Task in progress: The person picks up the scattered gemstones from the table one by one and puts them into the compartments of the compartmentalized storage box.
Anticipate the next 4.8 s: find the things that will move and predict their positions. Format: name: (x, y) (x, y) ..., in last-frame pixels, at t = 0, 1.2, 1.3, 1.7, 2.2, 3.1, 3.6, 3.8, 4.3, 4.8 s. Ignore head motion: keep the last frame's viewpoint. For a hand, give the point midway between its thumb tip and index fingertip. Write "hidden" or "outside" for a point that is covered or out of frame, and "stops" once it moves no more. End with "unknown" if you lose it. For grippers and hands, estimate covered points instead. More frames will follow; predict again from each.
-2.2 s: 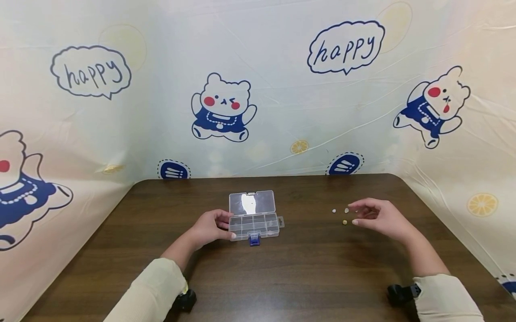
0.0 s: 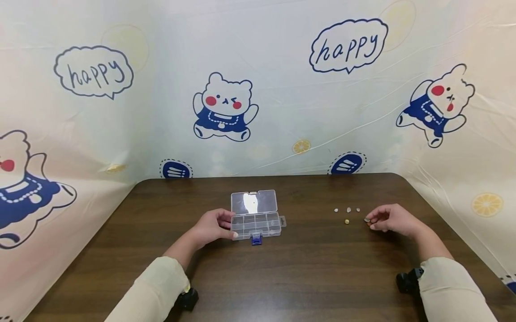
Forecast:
small dark red gemstone: (368, 224) (366, 222) (365, 222) (361, 219) (355, 217) (343, 214) (335, 214) (331, 214) (325, 214) (317, 214)
right hand: (361, 225) (358, 225) (357, 224) (354, 221) (348, 220) (338, 218) (328, 217) (325, 217) (318, 217) (310, 216)

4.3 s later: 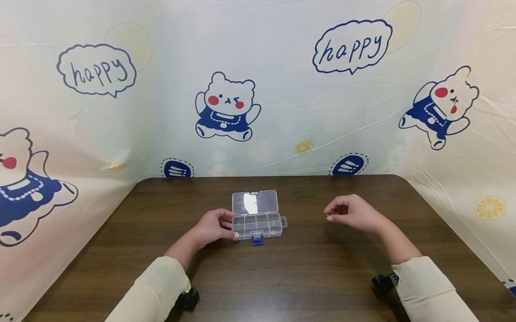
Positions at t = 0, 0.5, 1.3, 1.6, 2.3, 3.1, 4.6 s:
small dark red gemstone: (327, 215) (319, 215) (303, 213) (297, 212) (285, 211) (274, 208) (261, 215)
right hand: (320, 218) (312, 217) (296, 216) (290, 215) (278, 213) (267, 210) (253, 215)

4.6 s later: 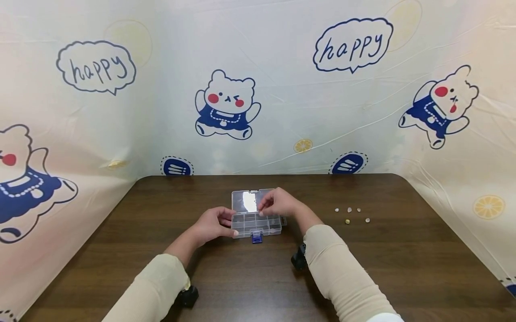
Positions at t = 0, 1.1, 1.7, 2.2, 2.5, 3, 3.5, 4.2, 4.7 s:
small dark red gemstone: (260, 213) (268, 221) stops
right hand: (252, 214) (258, 213) (264, 213) (270, 212) (273, 213) (279, 214) (287, 213) (298, 213) (306, 213)

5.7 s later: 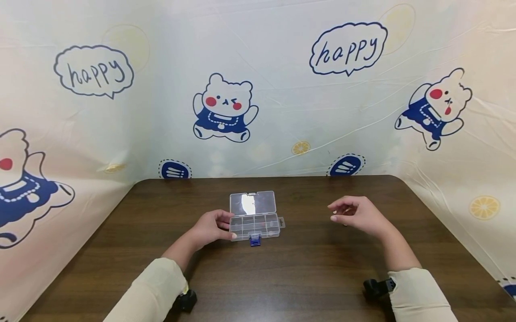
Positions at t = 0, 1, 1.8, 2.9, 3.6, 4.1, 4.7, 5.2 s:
round silvery gemstone: (365, 221) (365, 221) (365, 221) (365, 221) (362, 220) (360, 219) (356, 218) (350, 217)
right hand: (323, 214) (347, 212) (359, 214) (357, 223) (356, 224) (353, 222) (348, 219) (343, 219)

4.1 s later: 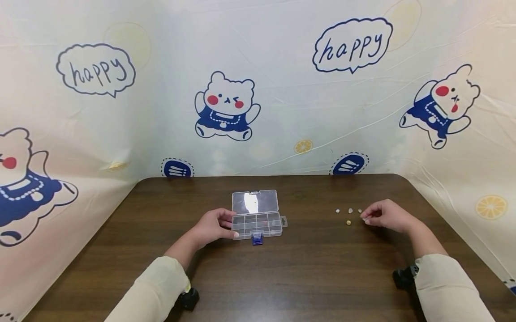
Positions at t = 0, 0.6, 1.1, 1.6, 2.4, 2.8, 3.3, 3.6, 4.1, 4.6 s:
round silvery gemstone: (364, 219) (359, 218) (353, 217) (347, 217) (336, 217) (329, 217) (320, 216) (313, 217) (303, 216) (292, 216)
right hand: (356, 222) (352, 219) (346, 219) (340, 220) (328, 220) (321, 221) (311, 220) (305, 219) (295, 219) (284, 218)

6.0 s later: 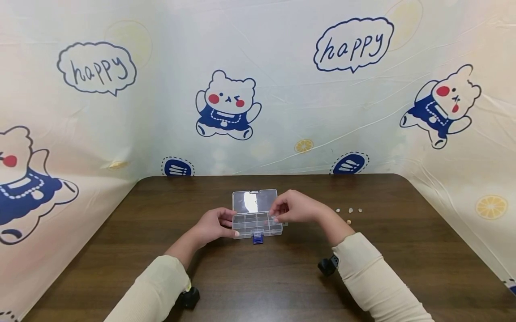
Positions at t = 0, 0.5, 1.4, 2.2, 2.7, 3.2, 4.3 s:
round silvery gemstone: (274, 216) (269, 218) (265, 223) hidden hidden hidden hidden
right hand: (266, 220) (261, 221) (257, 223) (261, 221) (266, 220) (274, 219) (293, 217)

